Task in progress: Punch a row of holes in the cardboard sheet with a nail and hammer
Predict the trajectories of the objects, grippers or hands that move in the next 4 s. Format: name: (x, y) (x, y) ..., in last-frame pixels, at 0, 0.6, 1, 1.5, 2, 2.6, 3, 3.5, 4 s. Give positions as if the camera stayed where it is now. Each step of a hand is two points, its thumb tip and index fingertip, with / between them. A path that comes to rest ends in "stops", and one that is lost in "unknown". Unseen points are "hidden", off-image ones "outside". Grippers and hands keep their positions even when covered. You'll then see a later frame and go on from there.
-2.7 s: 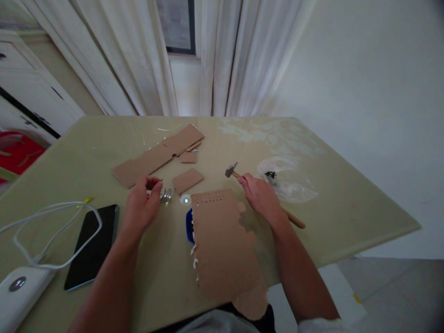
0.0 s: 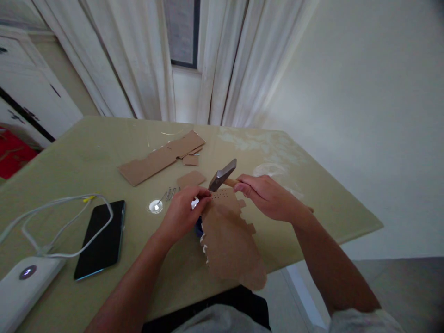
wooden-handled hammer: (232, 183) (231, 180) (229, 184) (229, 183) (227, 188) (228, 187) (226, 191) (225, 192) (232, 173)
left hand: (208, 198)/(209, 198) (209, 197)/(209, 198) (209, 198)/(210, 198) (208, 199)/(209, 200) (209, 199)/(210, 200) (212, 205)/(210, 195) (211, 205)/(210, 194) (212, 205)/(210, 193) (213, 207)/(209, 189)
right hand: (235, 185)/(239, 196) (233, 182)/(238, 194) (232, 185)/(238, 197) (232, 185)/(238, 196) (231, 188)/(238, 199) (230, 189)/(237, 199) (229, 192)/(235, 201) (227, 193)/(232, 201) (235, 174)/(234, 183)

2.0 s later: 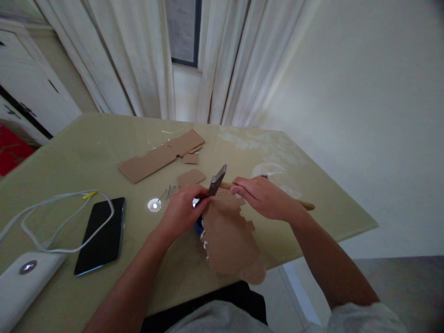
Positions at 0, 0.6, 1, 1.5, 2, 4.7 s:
wooden-handled hammer: (228, 186) (229, 185) (226, 189) (225, 190) (233, 171) (234, 176)
left hand: (209, 197)/(210, 198) (212, 203)/(210, 194) (211, 203)/(210, 192) (212, 203)/(210, 191) (213, 205)/(210, 187) unknown
right hand: (232, 187)/(238, 197) (231, 187)/(237, 197) (229, 190)/(235, 199) (227, 192)/(232, 199) (235, 173)/(234, 182) (236, 178)/(237, 183)

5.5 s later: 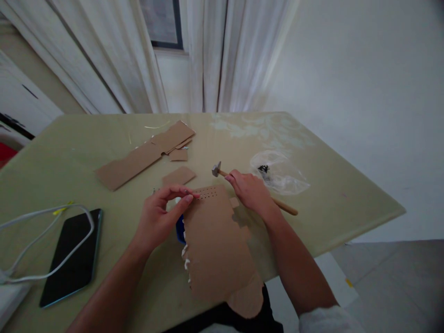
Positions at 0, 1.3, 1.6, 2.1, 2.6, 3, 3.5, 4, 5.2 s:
wooden-handled hammer: (224, 174) (223, 174) (223, 175) (226, 172) (216, 173) stops
left hand: (192, 196)/(189, 194) (197, 198)/(198, 197) (198, 198)/(198, 197) (198, 198)/(199, 196) (199, 197)/(200, 197) (199, 198)/(200, 198) (198, 198)/(199, 198) (198, 198)/(198, 199) (201, 210)/(200, 192)
right hand: (227, 177)/(232, 182) (226, 178)/(231, 182) (226, 179)/(231, 183) (230, 173)/(227, 182) (219, 173)/(226, 184) (221, 173)/(228, 184) (218, 175)/(228, 186) stops

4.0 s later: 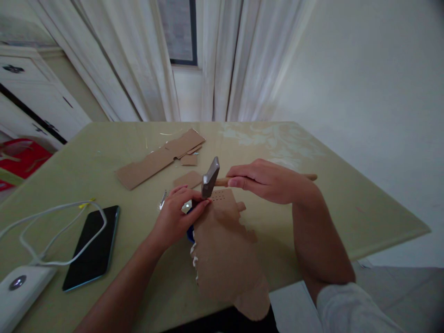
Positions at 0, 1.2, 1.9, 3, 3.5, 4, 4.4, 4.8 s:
wooden-handled hammer: (223, 182) (224, 180) (224, 180) (223, 177) (222, 180) (220, 189) stops
left hand: (207, 201)/(207, 202) (209, 212)/(208, 195) stops

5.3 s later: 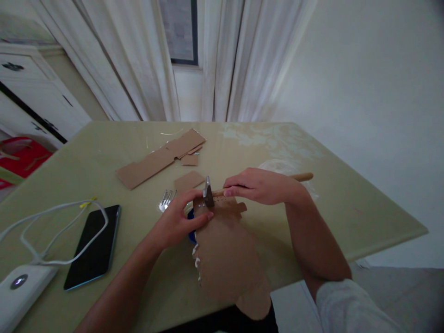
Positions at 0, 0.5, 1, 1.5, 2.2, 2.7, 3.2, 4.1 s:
wooden-handled hammer: (219, 193) (239, 174) (243, 174) (243, 174) (241, 175) (245, 181) (242, 182) (242, 182)
small steel nail: hidden hidden hidden hidden (167, 187) (196, 188) (195, 188) (192, 189)
left hand: (211, 212)/(211, 199) (207, 201)/(206, 190) (182, 186)/(181, 186) (165, 197)/(162, 201) (167, 191)/(165, 194) (197, 193)/(199, 193) (196, 191)/(197, 192) (193, 192)/(195, 193)
right hand: (225, 190)/(232, 199) (239, 176)/(239, 180) (244, 177)/(246, 181) (245, 176)/(246, 180) (244, 179)/(245, 181) (239, 183)/(243, 188) stops

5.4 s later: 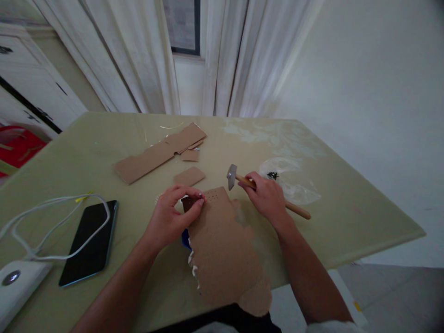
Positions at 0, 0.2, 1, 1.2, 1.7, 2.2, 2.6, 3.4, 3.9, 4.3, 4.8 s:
wooden-handled hammer: (242, 180) (242, 180) (241, 184) (237, 190) (241, 182) (245, 182) (242, 183) (231, 186) stops
perforated cardboard sheet: (222, 248) (222, 248) (225, 245) (226, 244) (225, 240) stops
right hand: (241, 182)/(245, 182) (241, 183)/(245, 182) (235, 190)/(247, 199) (231, 199)/(247, 206) (234, 191)/(256, 199) (237, 190)/(261, 199) (234, 192)/(256, 200) (225, 196)/(245, 204) stops

